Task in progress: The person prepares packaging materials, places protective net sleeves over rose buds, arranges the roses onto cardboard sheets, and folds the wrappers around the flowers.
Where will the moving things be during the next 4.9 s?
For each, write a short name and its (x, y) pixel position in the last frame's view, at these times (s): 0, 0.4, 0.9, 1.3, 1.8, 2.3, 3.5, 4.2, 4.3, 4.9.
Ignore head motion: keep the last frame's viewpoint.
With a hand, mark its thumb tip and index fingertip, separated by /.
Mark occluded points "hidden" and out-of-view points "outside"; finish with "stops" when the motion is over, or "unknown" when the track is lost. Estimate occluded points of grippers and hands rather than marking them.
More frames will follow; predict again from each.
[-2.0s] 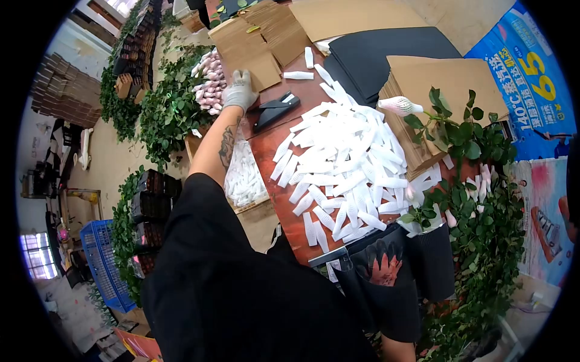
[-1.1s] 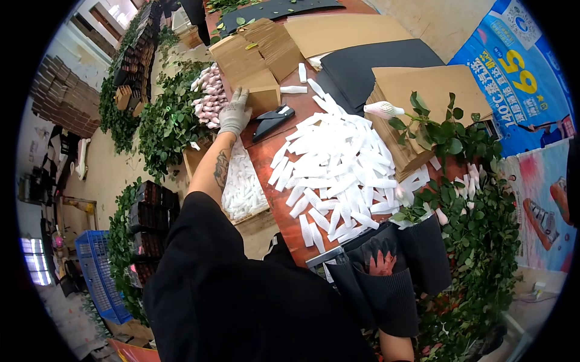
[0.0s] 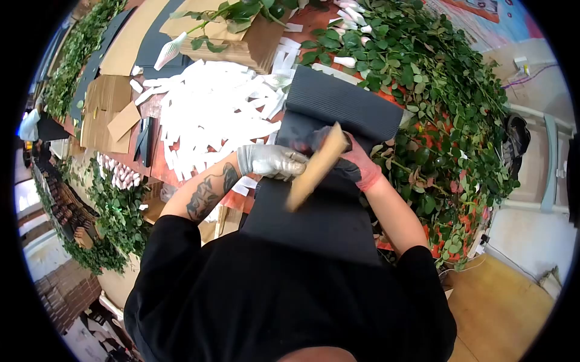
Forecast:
small brown cardboard rectangle: (316, 167) (342, 172) (331, 155) (310, 152) stops
black corrugated wrapper sheet: (326, 172) (323, 151) (331, 141) (332, 144) (333, 143) (334, 144) (330, 150) stops
leafy rose stem with netted bud: hidden hidden hidden hidden hidden hidden (455, 12) (457, 26) (456, 27) (419, 43)
left hand: (304, 169)/(312, 179) (300, 209)/(314, 193) (287, 195)/(293, 186) (290, 194)/(298, 179) (290, 197)/(295, 185) (290, 193)/(297, 182) (422, 48)/(403, 17) (468, 52)/(466, 52) (456, 31)/(456, 34) (396, 35)/(386, 40)
right hand: (326, 154)/(320, 134) (360, 176)/(346, 161) (343, 156)/(346, 152) (328, 153)/(329, 153) (325, 168)/(333, 160) (379, 77)/(377, 49) (472, 54)/(481, 42) (460, 52)/(466, 38) (454, 61)/(463, 46) (458, 63)/(459, 54)

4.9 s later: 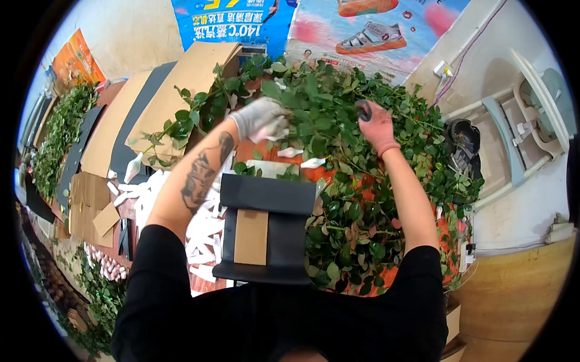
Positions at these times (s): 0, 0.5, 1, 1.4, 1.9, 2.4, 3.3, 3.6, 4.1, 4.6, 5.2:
leafy rose stem with netted bud: (317, 116) (315, 110) (490, 102) (560, 169) outside hidden hidden hidden hidden hidden hidden
rose stem with small netted bud: (422, 197) (422, 197) (422, 197) (422, 197) (422, 197) (422, 197) (422, 197) (422, 197) (424, 201) (476, 169) (502, 114)
left hand: (293, 119)/(287, 127) (298, 86)/(306, 100) (279, 130)/(277, 122) (291, 132)/(293, 127) (288, 126)/(293, 123) (256, 139)/(257, 130) (266, 120)/(267, 106) (269, 137)/(275, 119) (261, 158)/(268, 143) (263, 158)/(267, 146) (275, 160)/(272, 146)
right hand: (361, 114)/(360, 105) (327, 117)/(322, 97) (525, 93)/(525, 84) unknown

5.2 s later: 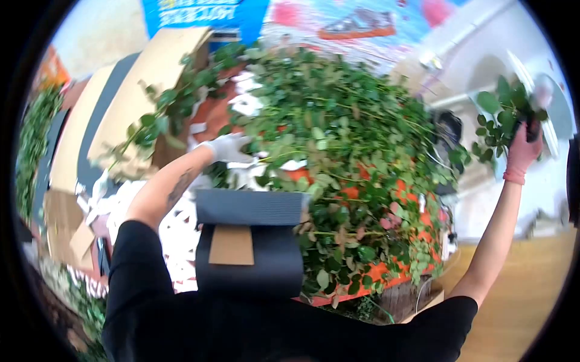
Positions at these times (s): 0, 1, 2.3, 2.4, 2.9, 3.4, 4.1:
black corrugated wrapper sheet: (252, 241) (252, 241) (252, 241) (252, 241) (252, 241) (253, 247) (257, 256)
bunch of roses with netted buds: (304, 100) (308, 82) (392, 121) (432, 109) (549, 154) (494, 200) (326, 238)
left hand: (252, 162)/(248, 145) (254, 163)/(254, 146) (403, 126)/(417, 94) (396, 129)/(403, 75) (230, 280)/(243, 241) (233, 310)/(232, 280) (242, 298)/(238, 290)
right hand: (523, 117)/(528, 109) (299, 84)/(300, 70) (411, 110)/(420, 87) (463, 110)/(470, 96) unknown

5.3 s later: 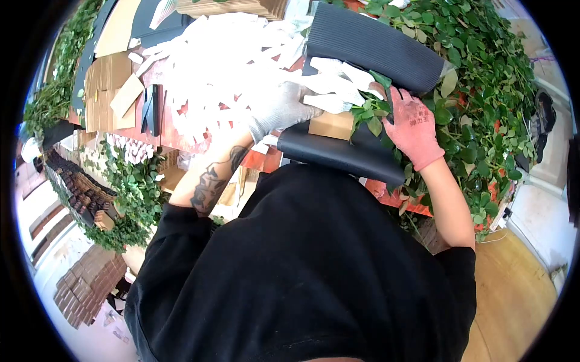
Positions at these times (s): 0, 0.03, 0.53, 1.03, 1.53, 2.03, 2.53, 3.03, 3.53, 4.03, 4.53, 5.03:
bunch of roses with netted buds: (399, 109) (398, 108) (409, 119) (436, 149) (428, 137) (416, 132) (446, 160) (442, 167) (420, 127) (416, 136) (402, 127) (399, 118)
left hand: (318, 110)/(315, 98) (319, 110)/(317, 97) (305, 109)/(305, 94) (334, 112)/(357, 85) (346, 134)/(368, 119) (345, 91)/(348, 76) (367, 134)/(349, 111) (347, 133)/(362, 94) (344, 102)/(356, 72) (345, 91)/(346, 66) (303, 121)/(308, 111) (305, 129)/(307, 119)
right hand: (386, 117)/(393, 87) (386, 118)/(393, 87) (405, 129)/(422, 97) (451, 145)/(463, 118) unknown

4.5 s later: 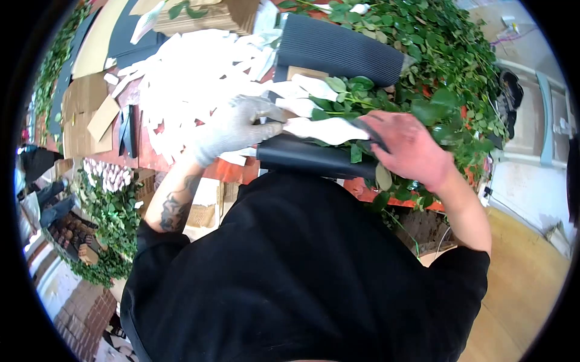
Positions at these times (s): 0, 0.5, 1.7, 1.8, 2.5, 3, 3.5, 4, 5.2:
bunch of roses with netted buds: (372, 118) (368, 112) (357, 109) (355, 109) (352, 109) (362, 116) (360, 113) (356, 115) (363, 114)
white net bud sleeve: hidden (294, 133) (294, 133) (294, 133) (294, 133) (294, 132) (259, 128) hidden hidden
left hand: (280, 124)/(283, 114) (281, 134)/(282, 124) (291, 95)/(278, 98) (291, 96)/(279, 96) (288, 137)/(282, 124) (276, 132)/(268, 130) (232, 124)/(226, 125) (281, 108)/(278, 107) (283, 105)/(280, 97)
right hand: (373, 142)/(363, 113) (330, 133)/(324, 106) (321, 140)/(309, 125) (320, 141)/(308, 125) (327, 138)/(316, 113) (325, 139)/(315, 122) (322, 138)/(314, 125) (319, 138)/(317, 131) (320, 141)/(316, 130)

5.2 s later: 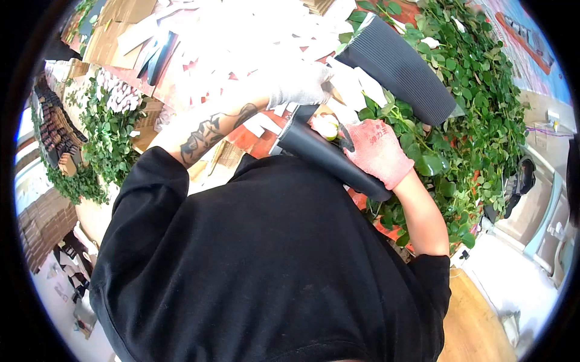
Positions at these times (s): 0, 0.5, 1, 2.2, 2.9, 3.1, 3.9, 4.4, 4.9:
bunch of roses with netted buds: (399, 140) (401, 137) (400, 135) (403, 139) (397, 138) (396, 140) (405, 141) (379, 112) (396, 140)
left hand: (328, 97)/(328, 88) (319, 162)/(330, 140) (323, 130)/(331, 113) (340, 160)/(341, 128) (334, 96)/(339, 89) (329, 92)/(334, 87) (337, 166)/(340, 126) (342, 174)/(339, 132) (333, 166)/(341, 119)
right hand: (349, 147)/(349, 134) (354, 139)/(358, 127) (353, 138)/(355, 117) (358, 132)/(361, 114) (360, 125)/(360, 100) (360, 129)/(362, 103) (366, 119)/(367, 93) (357, 108)/(366, 92) (359, 115)/(361, 90)

